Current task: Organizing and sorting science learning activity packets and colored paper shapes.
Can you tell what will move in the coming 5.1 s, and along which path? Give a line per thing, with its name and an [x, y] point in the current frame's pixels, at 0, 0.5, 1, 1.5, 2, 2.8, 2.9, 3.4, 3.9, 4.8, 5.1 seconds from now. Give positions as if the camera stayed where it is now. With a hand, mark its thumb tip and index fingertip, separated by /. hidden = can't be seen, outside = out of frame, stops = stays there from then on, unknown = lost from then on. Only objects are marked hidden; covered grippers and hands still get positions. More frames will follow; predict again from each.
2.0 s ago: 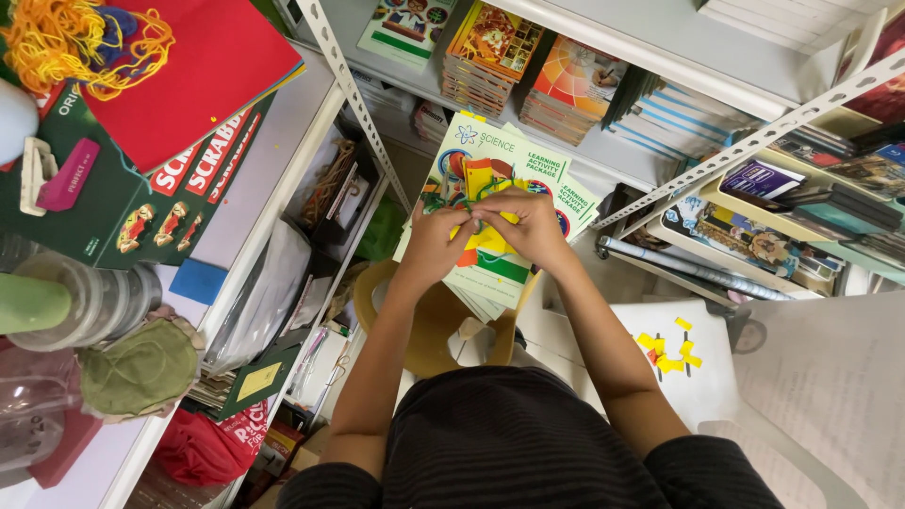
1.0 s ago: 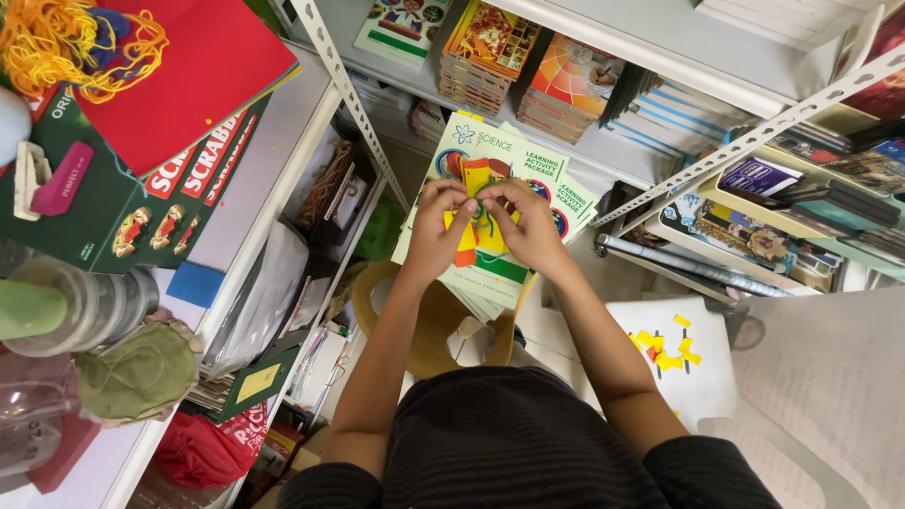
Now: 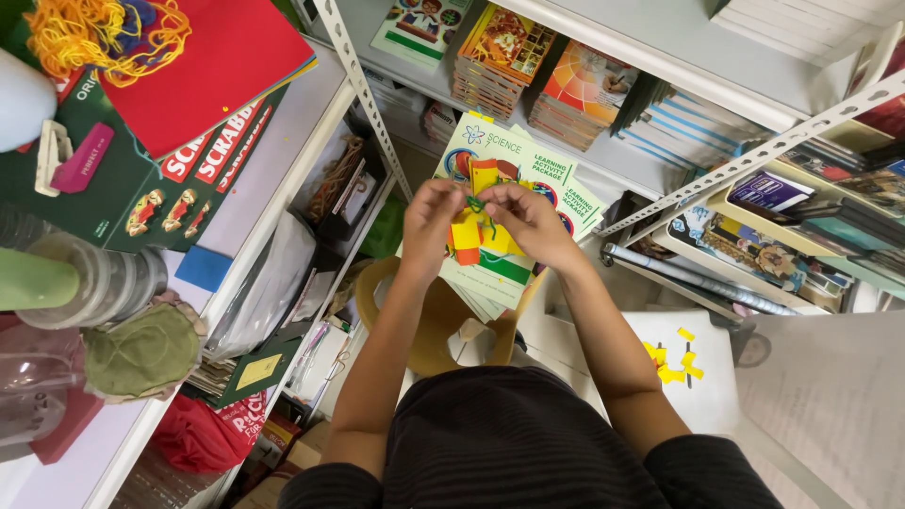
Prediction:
green yarn: [478, 209] [473, 204] [468, 209] [470, 209] [477, 211] [492, 209] [492, 210] [494, 201] [520, 198] [522, 190] [504, 192]
yellow paper tag with punched hole: [465, 232] [464, 229] [464, 232] [465, 235] [467, 235] [474, 237] [473, 239] [470, 231] [500, 233] [506, 221] [506, 223]
left hand: [455, 195]/[456, 190] [424, 185]/[423, 182] [454, 198]/[454, 193] [460, 204]/[459, 183] [471, 219]/[469, 169] [488, 216]/[487, 203] [486, 213]/[486, 199] [487, 210]/[487, 202] [508, 217]/[526, 204] [489, 188]/[487, 182] [483, 186]/[486, 175]
right hand: [489, 210]/[481, 200] [490, 209]/[490, 208] [481, 217]/[471, 207] [479, 221]/[468, 204] [481, 223]/[473, 206] [501, 213]/[495, 205] [500, 212]/[496, 204] [505, 203]/[504, 197] [527, 212]/[517, 210] [550, 207]/[549, 202] [532, 198]/[525, 199]

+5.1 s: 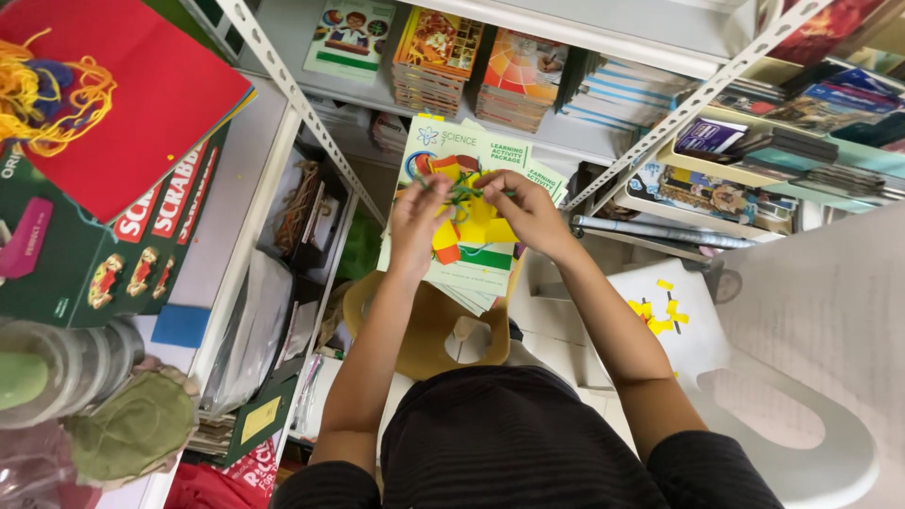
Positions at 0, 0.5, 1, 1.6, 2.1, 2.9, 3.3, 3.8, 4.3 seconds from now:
green yarn: [461, 191] [456, 203] [465, 187] [421, 203] [429, 200] [458, 190] [461, 181] [475, 185] [473, 184]
yellow paper tag with punched hole: [470, 221] [458, 222] [458, 215] [459, 217] [437, 224] [435, 219] [437, 207] [434, 180] [434, 177]
left hand: [439, 190]/[440, 178] [471, 230]/[453, 197] [448, 220]/[443, 204] [386, 192]/[381, 182] [397, 203]/[392, 193] [432, 221]/[406, 186] [450, 199]/[443, 180] [428, 189]/[427, 187] [430, 192]/[399, 160]
right hand: [488, 192]/[482, 194] [464, 190]/[466, 199] [457, 189]/[458, 176] [464, 210]/[464, 203] [446, 214]/[453, 205] [483, 217]/[488, 198] [485, 186]/[485, 180] [508, 183]/[509, 176] [505, 198]/[507, 191]

